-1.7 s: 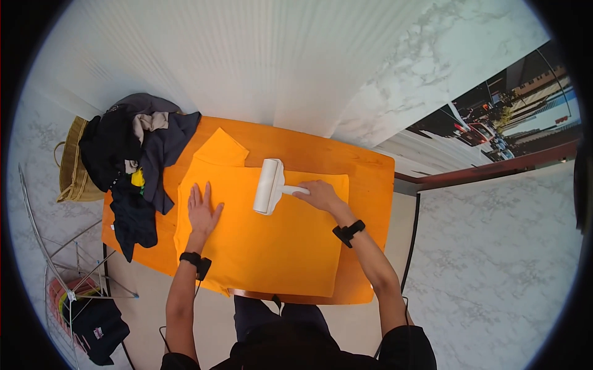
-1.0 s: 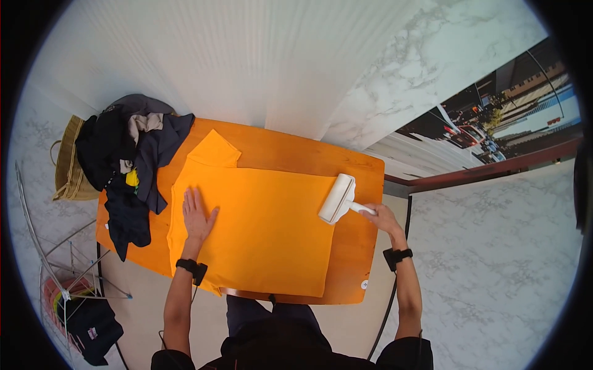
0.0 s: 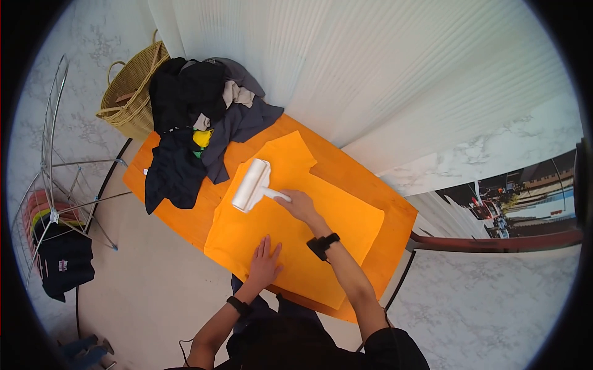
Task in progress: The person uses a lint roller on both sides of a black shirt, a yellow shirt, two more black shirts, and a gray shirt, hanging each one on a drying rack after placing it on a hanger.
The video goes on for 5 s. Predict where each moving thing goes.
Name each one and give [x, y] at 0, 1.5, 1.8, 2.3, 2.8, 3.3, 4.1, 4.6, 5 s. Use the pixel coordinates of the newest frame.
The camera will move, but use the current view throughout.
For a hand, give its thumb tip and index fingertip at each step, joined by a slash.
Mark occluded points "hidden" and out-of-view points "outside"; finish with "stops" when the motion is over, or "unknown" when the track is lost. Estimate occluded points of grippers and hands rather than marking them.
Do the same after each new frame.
white lint roller: [256, 187] [274, 222] [227, 203] [315, 244] [369, 271] [344, 267] [213, 209] [309, 260] [358, 284]
left hand: [282, 266]/[280, 244] [295, 298]/[296, 279] [294, 299]/[297, 282] [254, 264]/[241, 244] [252, 262]/[240, 239] [267, 274]/[254, 256] [282, 296]/[273, 281] [247, 267]/[230, 249] [248, 267]/[231, 246]
right hand: [276, 199]/[279, 196] [293, 232]/[296, 228] [246, 212]/[250, 207] [332, 254]/[335, 252] [384, 281]/[385, 277] [362, 278]/[362, 273] [230, 218]/[237, 216] [326, 271]/[329, 267] [372, 294]/[373, 290]

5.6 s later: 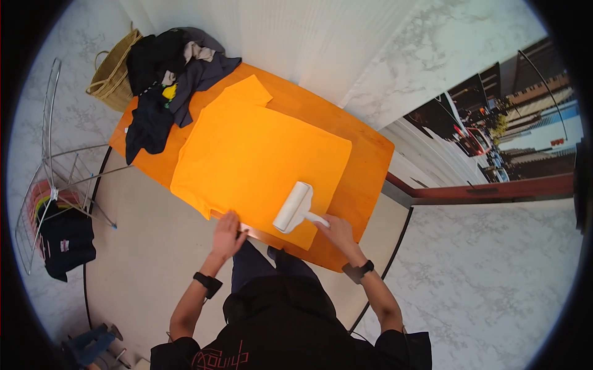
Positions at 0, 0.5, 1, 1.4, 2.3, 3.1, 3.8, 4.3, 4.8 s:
yellow T-shirt: [258, 162] [258, 162] [258, 162] [258, 162] [258, 162] [269, 150] [269, 141] stops
white lint roller: [296, 209] [193, 172] [184, 166] [275, 215] [365, 186] [366, 166] [369, 170] [363, 186] [194, 178]
left hand: [244, 231]/[234, 213] [258, 246]/[253, 224] [223, 229]/[216, 221] [202, 203]/[189, 187] [223, 163]/[214, 144] [249, 123]/[244, 106] [207, 169]/[197, 150] [193, 187]/[186, 169] [175, 157]/[187, 144]
right hand: [316, 223]/[320, 220] [210, 179]/[218, 178] [200, 174]/[209, 172] [293, 227]/[299, 223] [357, 205]/[363, 206] [310, 131]/[326, 119] [354, 183]/[370, 183] [350, 203]/[351, 208] [189, 200]/[198, 202]

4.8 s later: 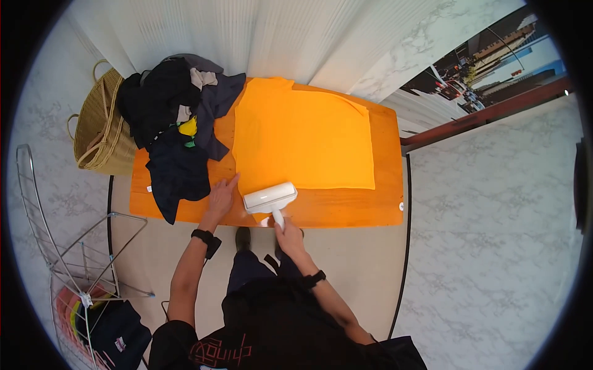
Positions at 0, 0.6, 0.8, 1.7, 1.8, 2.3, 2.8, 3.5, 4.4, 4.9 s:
yellow T-shirt: [298, 143] [298, 143] [298, 143] [298, 143] [298, 143] [297, 143] [303, 137] [314, 131] [241, 184] [138, 291]
white lint roller: [271, 201] [265, 209] [270, 218] [361, 208] [383, 195] [398, 170] stops
left hand: [229, 191]/[238, 174] [228, 192]/[240, 173] [229, 193]/[240, 173] [233, 190]/[239, 173] [235, 189]/[238, 171] [250, 174]/[231, 173] [267, 174]/[261, 168] [266, 154]/[261, 152] [155, 224]/[153, 227] [84, 347]/[80, 344]
right hand: [277, 223]/[282, 221] [266, 230]/[274, 231] [273, 237]/[280, 237] [352, 225]/[358, 228] [373, 210]/[378, 213] [391, 182]/[396, 184] [305, 159]/[311, 150] [279, 148]/[287, 143] [350, 210]/[354, 195] [127, 294]/[120, 287]

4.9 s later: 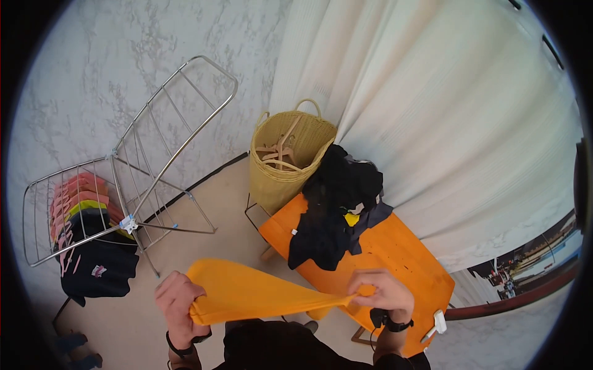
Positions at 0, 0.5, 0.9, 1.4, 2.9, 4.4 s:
yellow T-shirt: [255, 294] [199, 237] [190, 203] [210, 181] [220, 178] [212, 188]
pink plastic hanger: hidden hidden [283, 170] [282, 176] [295, 143] [281, 137]
left hand: [210, 305]/[201, 296] [174, 251]/[172, 243] [173, 224]/[175, 215] [184, 198]/[188, 186] [196, 192]/[200, 183] [196, 198]/[195, 194]
right hand: [353, 300]/[354, 293] [289, 175]/[288, 178] [291, 154]/[295, 157] [290, 171]/[291, 172] [302, 160]/[306, 162] [283, 168]/[283, 172]

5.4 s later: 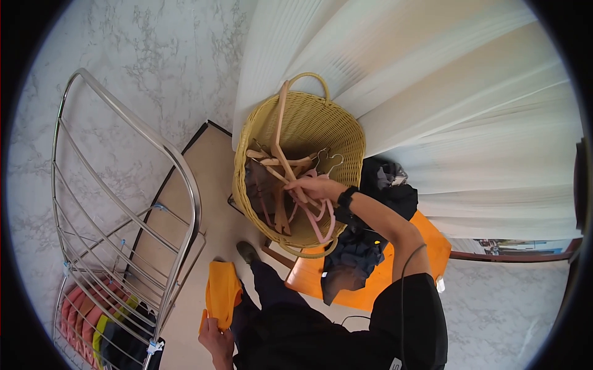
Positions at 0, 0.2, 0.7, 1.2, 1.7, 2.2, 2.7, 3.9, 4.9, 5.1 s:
yellow T-shirt: [221, 293] [225, 294] [222, 293] [227, 291] [227, 293] [221, 297] [226, 300] [228, 301] [307, 309] [319, 293]
pink plastic hanger: [319, 208] [319, 208] [319, 208] [319, 208] [299, 200] [306, 200] [340, 226] [411, 307] [444, 364] outside
pink plastic hanger: hidden hidden hidden hidden hidden hidden hidden [334, 231] [348, 252] [343, 238]
pink plastic hanger: hidden hidden hidden hidden hidden hidden [312, 202] [347, 247] [356, 279] [332, 262]
wooden hanger: [277, 148] [272, 141] [282, 123] [273, 135] [285, 137] [285, 137] [285, 137] [307, 131] [332, 155] [352, 177]
left hand: [221, 326]/[217, 324] [223, 325]/[220, 323] [225, 327]/[221, 324] [226, 321]/[223, 319] [224, 322]/[222, 320] [221, 325]/[218, 321] [220, 329]/[216, 327] [221, 326]/[218, 322] [312, 306]/[323, 285] [329, 283]/[339, 263]
right hand: [287, 189]/[289, 193] [278, 195]/[280, 197] [278, 177]/[277, 184] [251, 172]/[253, 192] [304, 182]/[302, 178] [302, 173]/[304, 181] [318, 182]/[318, 190] [373, 224]/[368, 231] [382, 274]/[375, 278] [349, 277]/[349, 282]

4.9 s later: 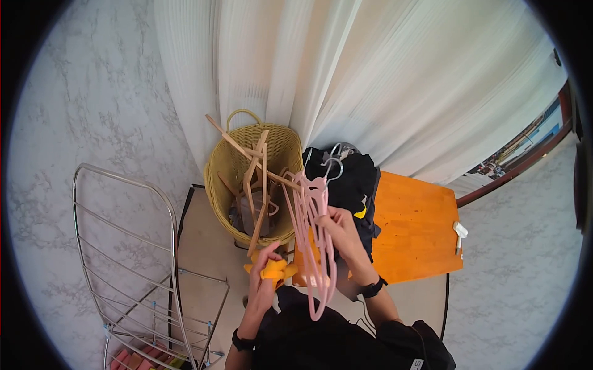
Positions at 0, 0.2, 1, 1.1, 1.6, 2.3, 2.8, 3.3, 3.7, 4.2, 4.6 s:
yellow T-shirt: [273, 270] [282, 257] [268, 255] [269, 253] [256, 248] [263, 253] [254, 258] [230, 301] [248, 335] outside outside
pink plastic hanger: [317, 239] [299, 238] [268, 221] [266, 217] [245, 213] [261, 221] [237, 226] [227, 256] [313, 254] [498, 287] [407, 362]
pink plastic hanger: [304, 222] [298, 214] [281, 189] [278, 190] [285, 185] [277, 199] [277, 199] [277, 199] [277, 199] hidden hidden
pink plastic hanger: [311, 237] [290, 235] [258, 231] [255, 229] [223, 228] [244, 232] [267, 204] [249, 201] stops
wooden hanger: [246, 155] [268, 163] [268, 163] [268, 163] [268, 163] [268, 163] hidden hidden hidden hidden hidden
left hand: [276, 266]/[279, 247] [283, 244]/[289, 228] [258, 262]/[264, 226] [257, 259]/[262, 223] [242, 248]/[239, 216] [260, 247]/[260, 223] [246, 261]/[250, 242] [262, 307]/[255, 283] [243, 327]/[236, 326] outside outside
right hand: [317, 218]/[316, 226] [293, 232]/[301, 239] [283, 206]/[286, 213] [279, 205]/[281, 212] [287, 199]/[287, 204] [258, 222]/[258, 222] [280, 203]/[283, 196] [246, 258]/[240, 242] [370, 259]/[347, 271] [486, 288]/[473, 316] [405, 310]/[398, 326]

